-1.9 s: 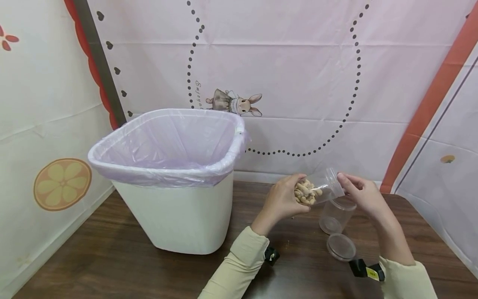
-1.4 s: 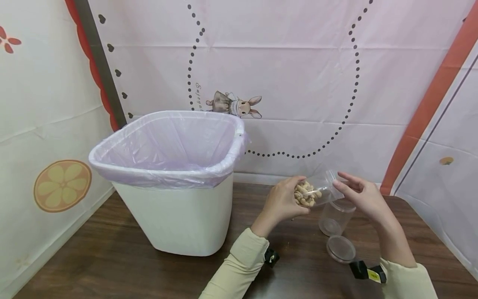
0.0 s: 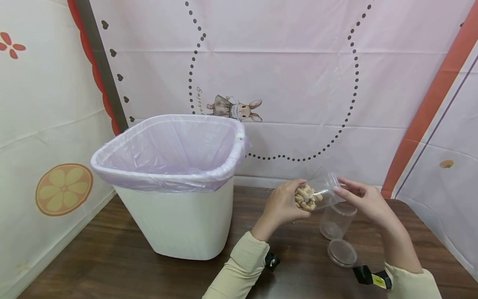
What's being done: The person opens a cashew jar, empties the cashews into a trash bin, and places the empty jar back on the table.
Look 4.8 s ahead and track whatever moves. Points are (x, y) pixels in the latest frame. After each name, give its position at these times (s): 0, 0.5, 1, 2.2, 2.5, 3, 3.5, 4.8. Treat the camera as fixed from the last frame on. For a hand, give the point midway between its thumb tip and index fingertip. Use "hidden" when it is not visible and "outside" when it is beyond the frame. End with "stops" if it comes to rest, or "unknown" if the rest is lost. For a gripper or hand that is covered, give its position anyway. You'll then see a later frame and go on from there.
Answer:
clear plastic jar lid: (336, 188) (335, 188) (337, 189) (363, 181) (368, 180) (372, 185) (366, 191) (352, 214)
right hand: (335, 184) (336, 182) (336, 184) (362, 175) (369, 176) (372, 182) (367, 189) (352, 210)

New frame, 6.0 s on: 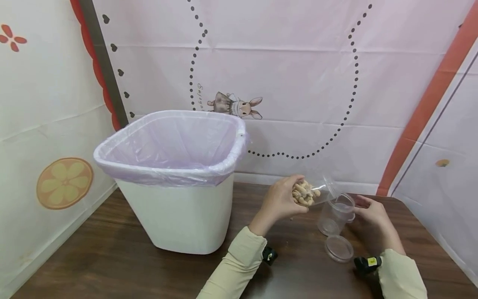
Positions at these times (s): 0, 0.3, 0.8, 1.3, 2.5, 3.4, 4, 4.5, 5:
clear plastic cashew jar: (314, 190) (311, 189) (308, 185) (311, 176) (247, 125) (175, 96) (160, 102) (156, 107) (156, 119)
pile of cashews: (304, 194) (301, 193) (297, 190) (301, 185) (236, 141) (166, 107) (150, 109) (145, 113) (150, 122)
left hand: (304, 194) (301, 193) (297, 191) (300, 187) (240, 142) (169, 108) (151, 110) (141, 112) (138, 119)
right hand: (349, 204) (352, 197) (353, 179) (334, 168) (268, 137) (231, 131) stops

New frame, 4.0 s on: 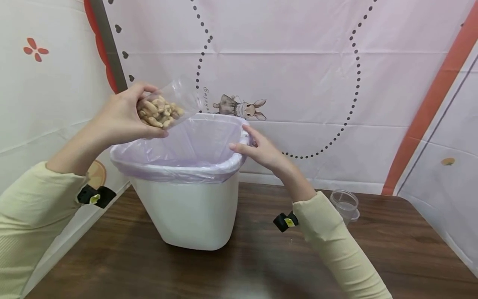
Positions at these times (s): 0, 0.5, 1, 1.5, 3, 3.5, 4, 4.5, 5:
clear plastic cashew jar: (169, 105) (165, 110) (165, 121) (167, 126) (168, 131) (169, 132) (170, 132) stops
pile of cashews: (160, 112) (155, 115) (159, 124) (163, 129) (163, 134) (164, 136) (178, 143) hidden hidden
left hand: (160, 113) (151, 115) (148, 121) (145, 122) (148, 124) (149, 124) (151, 125) (151, 119) (155, 121)

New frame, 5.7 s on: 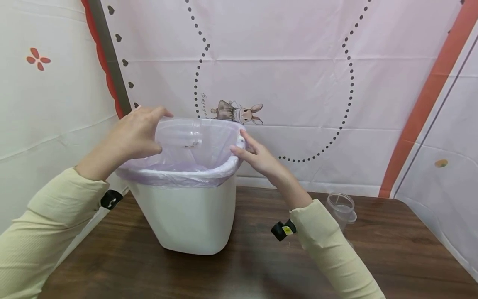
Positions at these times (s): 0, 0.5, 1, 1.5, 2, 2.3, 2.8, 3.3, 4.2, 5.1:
clear plastic cashew jar: (178, 134) (188, 133) (200, 126) (218, 124) (232, 120) (248, 115) (270, 116) (289, 127) (303, 152) (309, 166)
left hand: (159, 131) (171, 133) (186, 135) (204, 136) (222, 137) (236, 136) (260, 135) (283, 145) (297, 161) (305, 172)
right hand: (234, 138) (240, 143) (253, 145) (272, 146) (295, 144) (308, 144) (325, 145) (344, 150) (362, 161) (362, 174)

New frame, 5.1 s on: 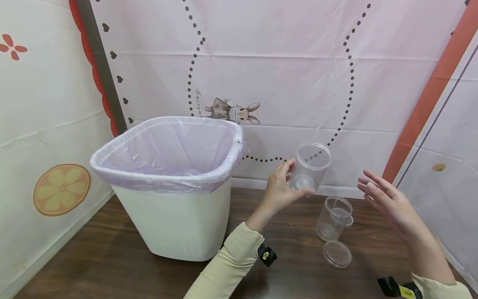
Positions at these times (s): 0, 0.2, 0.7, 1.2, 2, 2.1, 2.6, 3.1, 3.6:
clear plastic cashew jar: (309, 169) (311, 174) (315, 184) (313, 188) (316, 198) (315, 198) (316, 200) (322, 200) hidden
left hand: (305, 176) (305, 178) (308, 190) (307, 193) (310, 203) (310, 204) stops
right hand: (363, 179) (361, 183) (362, 194) (363, 199) (363, 204) stops

